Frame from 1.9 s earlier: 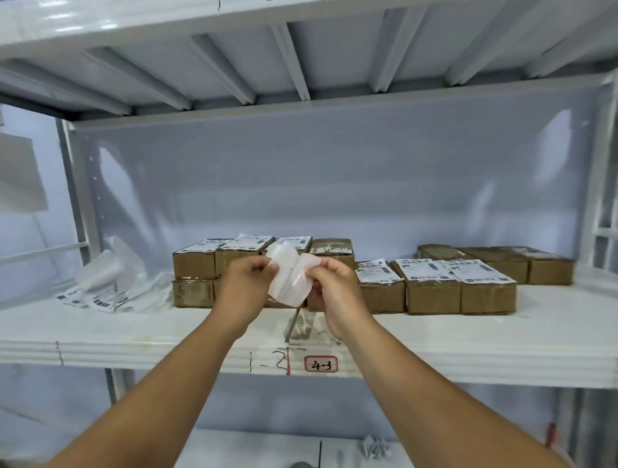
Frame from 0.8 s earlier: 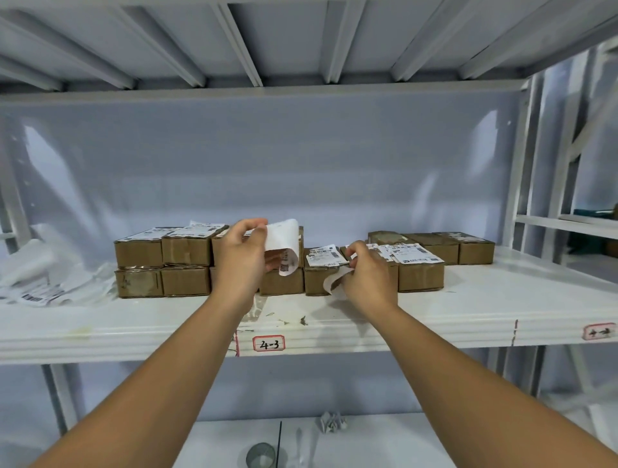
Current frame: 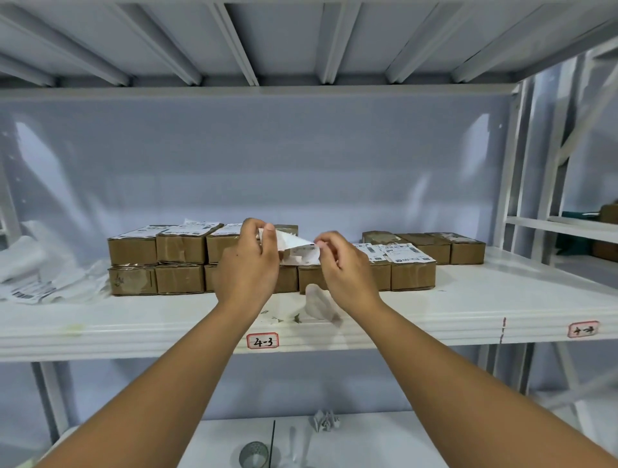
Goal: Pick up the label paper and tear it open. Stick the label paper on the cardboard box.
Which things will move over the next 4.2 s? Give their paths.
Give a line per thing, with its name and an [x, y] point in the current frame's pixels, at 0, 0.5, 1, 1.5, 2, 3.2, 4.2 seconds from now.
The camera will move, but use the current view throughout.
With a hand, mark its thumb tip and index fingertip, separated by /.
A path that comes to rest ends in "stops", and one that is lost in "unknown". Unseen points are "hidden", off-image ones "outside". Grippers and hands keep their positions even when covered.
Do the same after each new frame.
white printed shipping label: [294, 247] [282, 239] [296, 229] [284, 211] [271, 212] [276, 219] [277, 225]
left hand: [265, 222]/[267, 229] [269, 208]/[253, 215] [291, 233]/[282, 186] [274, 219]/[273, 219] [268, 232]/[273, 228] [272, 237]/[281, 235] [282, 240]/[281, 240]
right hand: [318, 241]/[312, 245] [284, 230]/[303, 217] [317, 224]/[325, 223] [302, 212]/[309, 211] [283, 204]/[285, 207] [290, 211]/[291, 213] [287, 227]/[300, 221]

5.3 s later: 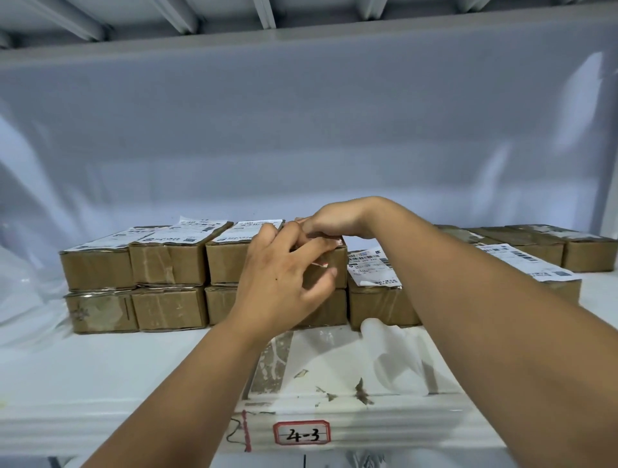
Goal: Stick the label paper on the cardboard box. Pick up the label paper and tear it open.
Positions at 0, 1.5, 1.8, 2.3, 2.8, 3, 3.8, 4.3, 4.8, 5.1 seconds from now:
translucent white backing sheet: [394, 355] [394, 355] [394, 355] [367, 370] [294, 299] [229, 301] [7, 288] [4, 321] [9, 312] [9, 312]
left hand: [332, 259]/[333, 238] [320, 257]/[312, 262] [307, 252]/[310, 229] [335, 327]/[357, 324] [279, 308]/[282, 262] [216, 310]/[210, 283] [3, 313]/[12, 275] outside outside outside
right hand: [292, 235]/[295, 250] [322, 268]/[328, 236] [348, 273]/[348, 275] [364, 352]/[341, 355] [326, 318]/[319, 306] [241, 312]/[235, 307] [4, 345]/outside outside outside outside

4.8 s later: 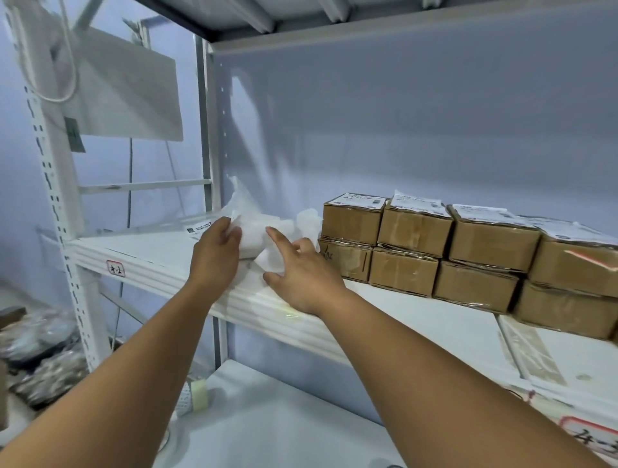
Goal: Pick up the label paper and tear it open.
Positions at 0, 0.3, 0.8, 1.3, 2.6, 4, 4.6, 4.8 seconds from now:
white printed shipping label: [253, 234] [244, 238] [251, 238] [255, 247] [249, 244] [200, 186] [251, 204] [298, 215]
left hand: [234, 227]/[236, 241] [232, 238]/[235, 230] [253, 250]/[248, 253] [243, 234]/[247, 247] [227, 230]/[236, 244] [162, 174]/[176, 174] [214, 175]/[231, 200] [294, 201]/[304, 221]
right hand: [265, 270]/[268, 226] [265, 263]/[272, 244] [262, 264]/[253, 236] [266, 266]/[255, 251] [266, 266]/[257, 263] [261, 261]/[254, 256] [316, 196]/[296, 214] [322, 212]/[317, 224]

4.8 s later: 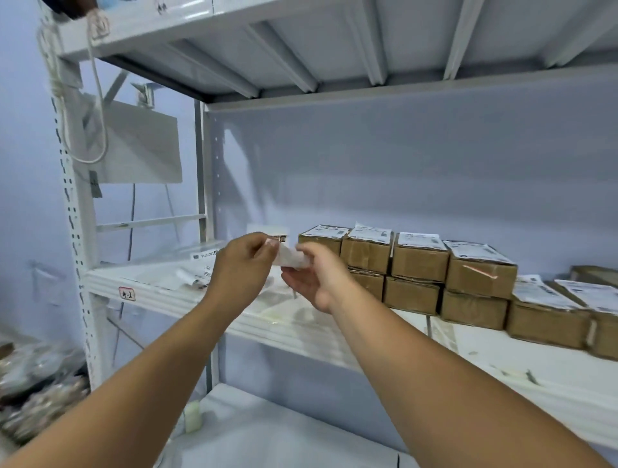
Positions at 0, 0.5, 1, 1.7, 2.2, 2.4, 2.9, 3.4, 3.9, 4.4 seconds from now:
white printed shipping label: [275, 247] [421, 250] [605, 264] [615, 255] [593, 263] [603, 263] [598, 207] [509, 215] [547, 244] [555, 297]
small taped cardboard box: hidden outside outside outside outside outside [617, 255] [565, 279] [575, 289] [575, 289]
left hand: [271, 238]/[279, 251] [417, 262]/[420, 234] [590, 269]/[586, 227] [603, 269]/[603, 221] [589, 274]/[572, 228] [599, 277]/[587, 227] [585, 233]/[568, 178] [504, 230]/[491, 207] [539, 266]/[532, 216] [530, 225]/[533, 228]
right hand: [294, 244]/[290, 252] [449, 286]/[426, 240] outside [613, 273]/outside [605, 277]/outside [612, 248]/outside [589, 235]/[597, 224] [543, 250]/[543, 258] [570, 223]/[572, 196] [546, 239]/[559, 243]

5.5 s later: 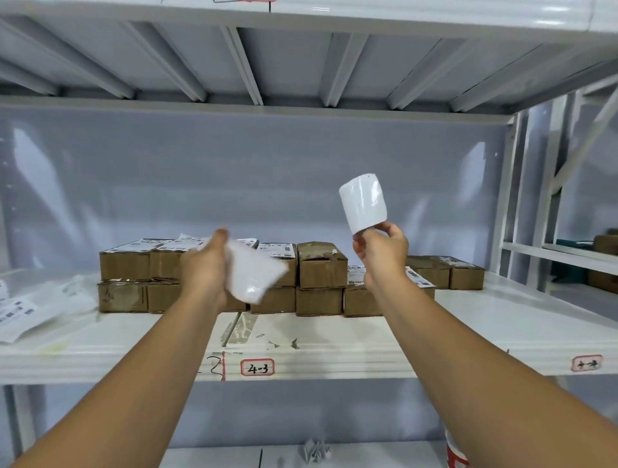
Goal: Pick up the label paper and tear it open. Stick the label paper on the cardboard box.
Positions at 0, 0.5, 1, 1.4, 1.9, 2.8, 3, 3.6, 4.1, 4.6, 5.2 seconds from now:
white printed shipping label: [363, 203] [331, 213] [316, 213] [323, 221] [321, 223] [315, 235] [313, 239] [316, 236] [317, 237] [314, 243] [319, 247]
translucent white backing sheet: [253, 272] [307, 307] [306, 285] [296, 283] hidden hidden hidden hidden hidden hidden hidden
left hand: [225, 234]/[228, 246] [319, 221]/[305, 238] [298, 212]/[307, 232] [307, 208]/[314, 230] [310, 247]/[308, 232] [310, 262]/[302, 234] [310, 261]/[306, 244] [310, 263]/[309, 241] [309, 263]/[304, 253] [308, 263]/[303, 259] [306, 265]/[305, 263]
right hand: [359, 230]/[367, 222] [312, 234]/[341, 224] [325, 239]/[347, 221] [333, 244]/[326, 227] [334, 237]/[326, 227] [324, 249]/[322, 245] [321, 250]/[323, 239] [324, 250]/[326, 244] [322, 249]/[325, 242] [327, 249]/[332, 248] [322, 229]/[320, 225]

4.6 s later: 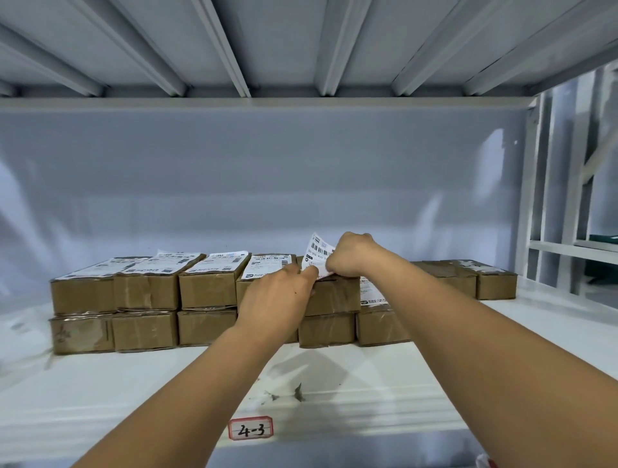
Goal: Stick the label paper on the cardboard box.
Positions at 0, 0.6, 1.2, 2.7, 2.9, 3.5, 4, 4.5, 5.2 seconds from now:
white printed shipping label: [318, 255] [324, 259] [319, 273] [319, 260] stops
translucent white backing sheet: hidden hidden hidden [291, 384] [290, 383] [344, 348] [388, 320] [412, 341] [405, 383]
small taped cardboard box: [451, 276] [451, 276] [451, 276] [451, 276] [451, 276] [451, 276] [451, 276] [448, 276] [424, 250]
left hand: [312, 281]/[305, 276] [309, 284]/[307, 282] [303, 285]/[308, 277] [290, 321]/[299, 287] [291, 324]/[302, 294] [292, 318]/[301, 292] [410, 253]/[424, 256] [441, 280]/[446, 284] [414, 295]/[428, 303]
right hand: [333, 261]/[340, 260] [326, 238]/[324, 232] [301, 264]/[298, 277] [322, 310]/[329, 263] [326, 318]/[335, 268] [332, 298]/[343, 299] [450, 268]/[438, 263] [448, 278]/[448, 269] [410, 248]/[418, 230]

